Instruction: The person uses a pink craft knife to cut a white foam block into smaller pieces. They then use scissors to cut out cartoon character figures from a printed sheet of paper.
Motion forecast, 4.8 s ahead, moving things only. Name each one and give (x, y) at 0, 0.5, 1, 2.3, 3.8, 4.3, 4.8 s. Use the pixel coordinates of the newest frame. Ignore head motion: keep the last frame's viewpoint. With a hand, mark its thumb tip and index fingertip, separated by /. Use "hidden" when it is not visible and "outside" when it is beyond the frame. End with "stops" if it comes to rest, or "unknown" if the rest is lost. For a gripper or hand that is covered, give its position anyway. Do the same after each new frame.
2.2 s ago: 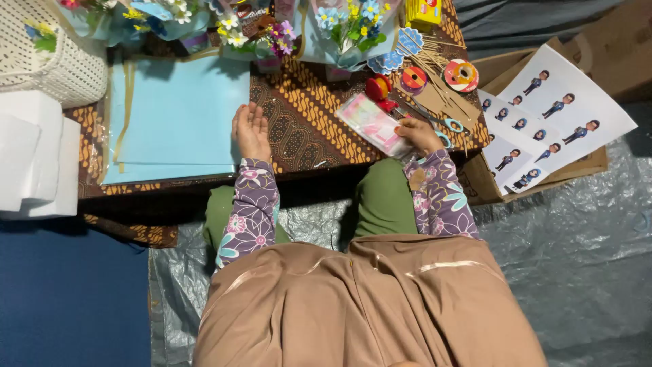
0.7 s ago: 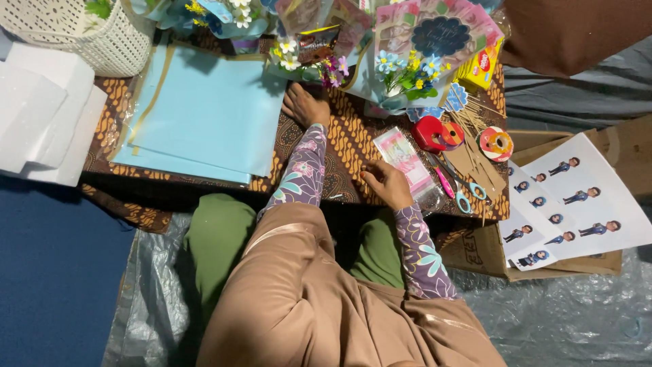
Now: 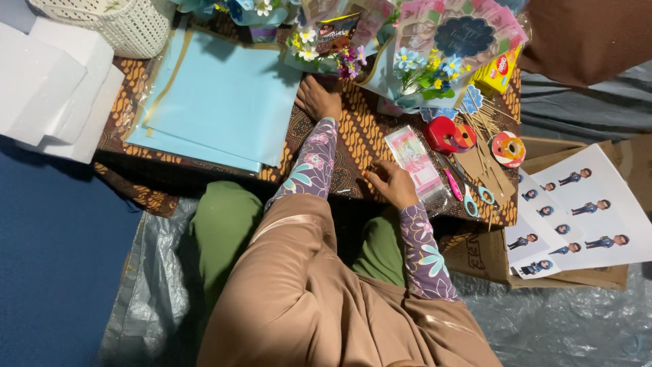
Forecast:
white foam block: (36, 86) (36, 86) (36, 86) (36, 86) (332, 174) (338, 158) (347, 169)
left hand: (339, 83)/(314, 82) (342, 91)/(314, 76) (340, 85)/(314, 82) (294, 133)/(265, 115) (308, 201)/(287, 183) (310, 185)/(307, 182) (330, 188)/(312, 179)
right hand: (365, 175)/(372, 164) (363, 177)/(370, 165) (363, 180)/(370, 165) (372, 172)/(374, 165) (381, 193)/(377, 170) (381, 213)/(383, 201) (391, 195)/(397, 177)

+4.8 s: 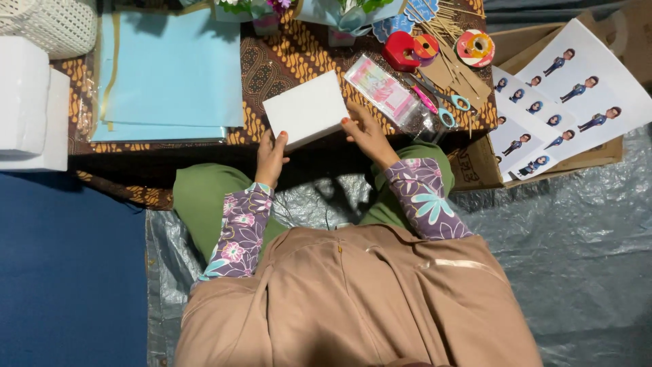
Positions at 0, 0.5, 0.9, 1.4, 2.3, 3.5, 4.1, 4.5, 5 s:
white foam block: (306, 110) (310, 107) (317, 101) (317, 101) (318, 102) (308, 108) (310, 106) (312, 107) (314, 112)
pink craft knife: (422, 97) (422, 97) (422, 97) (422, 97) (419, 96) (391, 139) (358, 125) (351, 118) (346, 118)
clear plastic packet with pink banknotes: (387, 94) (386, 89) (388, 94) (376, 82) (381, 89) stops
left hand: (286, 130)/(272, 128) (311, 124)/(275, 83) (323, 132)/(298, 84) (315, 135)/(301, 86) (322, 137)/(302, 86) (258, 88)/(255, 74) (318, 116)/(291, 84) (319, 137)/(294, 89) (259, 92)/(247, 76)
right hand: (343, 118)/(348, 101) (374, 104)/(379, 91) (408, 126)/(422, 112) (393, 122)/(390, 106) (421, 110)/(429, 101) (393, 149)/(399, 149) (361, 135)/(361, 134) (356, 128)/(354, 132) (349, 130)/(353, 126)

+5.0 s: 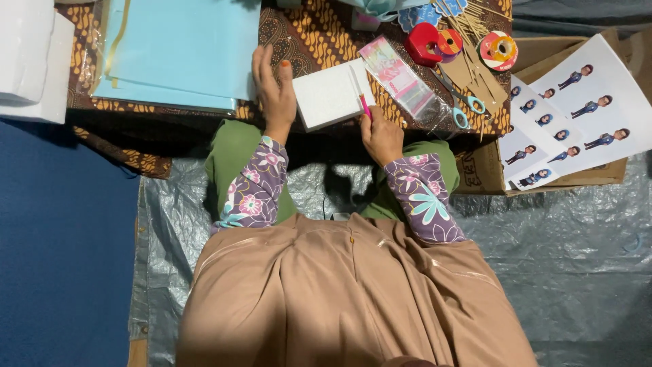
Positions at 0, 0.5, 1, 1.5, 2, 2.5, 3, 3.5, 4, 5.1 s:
pink craft knife: (364, 104) (356, 103) (353, 101) (353, 101) (352, 99) (348, 96) (346, 90) (346, 91) (344, 86) (340, 81)
left hand: (282, 64)/(269, 46) (255, 61)/(257, 50) (264, 64)/(262, 52) (289, 81)/(284, 57) (339, 121)/(319, 71) (338, 120)/(319, 72) (337, 120)/(319, 72) (338, 120)/(319, 71) (337, 119)/(319, 71) (337, 117)/(325, 69)
right hand: (365, 117)/(370, 114) (357, 115)/(363, 109) (355, 114)/(360, 107) (356, 114)/(361, 107) (353, 114)/(356, 96) (352, 111)/(352, 90) (350, 104)/(350, 84) (352, 106)/(351, 86) (350, 99)/(349, 80) (346, 99)/(345, 79)

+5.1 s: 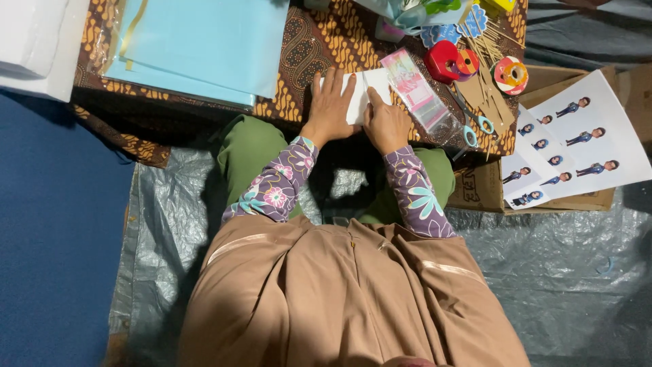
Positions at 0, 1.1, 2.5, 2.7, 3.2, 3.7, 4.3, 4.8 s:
right hand: (371, 108)/(372, 88) (371, 102)/(369, 93) (371, 102)/(368, 103) (369, 96)/(363, 92) (369, 98)/(362, 96) (365, 91)/(362, 87) (367, 101)/(363, 96) (367, 99)/(362, 103)

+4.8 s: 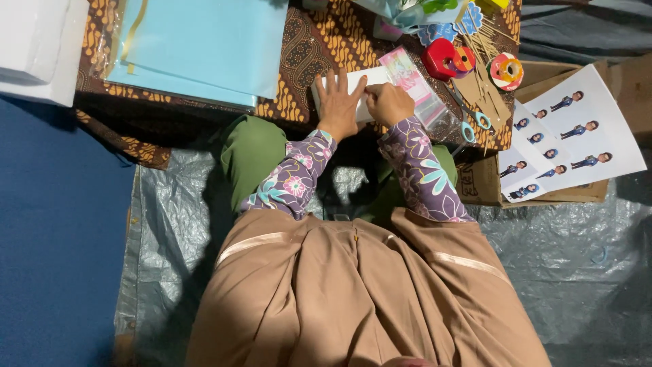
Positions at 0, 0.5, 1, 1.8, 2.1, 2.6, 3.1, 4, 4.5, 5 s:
right hand: (371, 96)/(366, 100) (377, 100)/(368, 98) (375, 98)/(367, 105) (375, 106)/(369, 108) (373, 106)/(367, 98) (378, 115)/(371, 109) (375, 115)/(370, 106) (380, 128)/(379, 127) (378, 128)/(374, 120) (375, 132)/(373, 127)

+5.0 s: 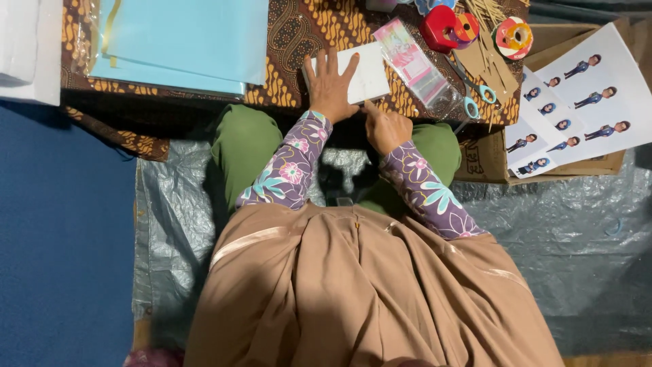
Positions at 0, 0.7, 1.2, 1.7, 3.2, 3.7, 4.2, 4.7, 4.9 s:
white foam block: (346, 75) (349, 76) (349, 75) (349, 75) (350, 75) (350, 73) (338, 59) (358, 89) (351, 83)
pink craft knife: (365, 104) (366, 108) (366, 110) (363, 109) (364, 110) (365, 111) (375, 123) (404, 80) (393, 80)
left hand: (359, 109)/(355, 55) (355, 109)/(355, 55) (355, 109)/(357, 55) (356, 109)/(356, 55) (356, 107)/(342, 50) (357, 105)/(343, 49) (347, 94)/(323, 34) (333, 117)/(370, 62) (323, 101)/(369, 58)
right hand: (368, 115)/(366, 109) (369, 126)/(367, 108) (369, 127)/(367, 110) (365, 131)/(365, 110) (366, 133)/(365, 111) (368, 133)/(368, 112) (383, 145)/(378, 127) (408, 91)/(401, 89) (396, 89)/(391, 97)

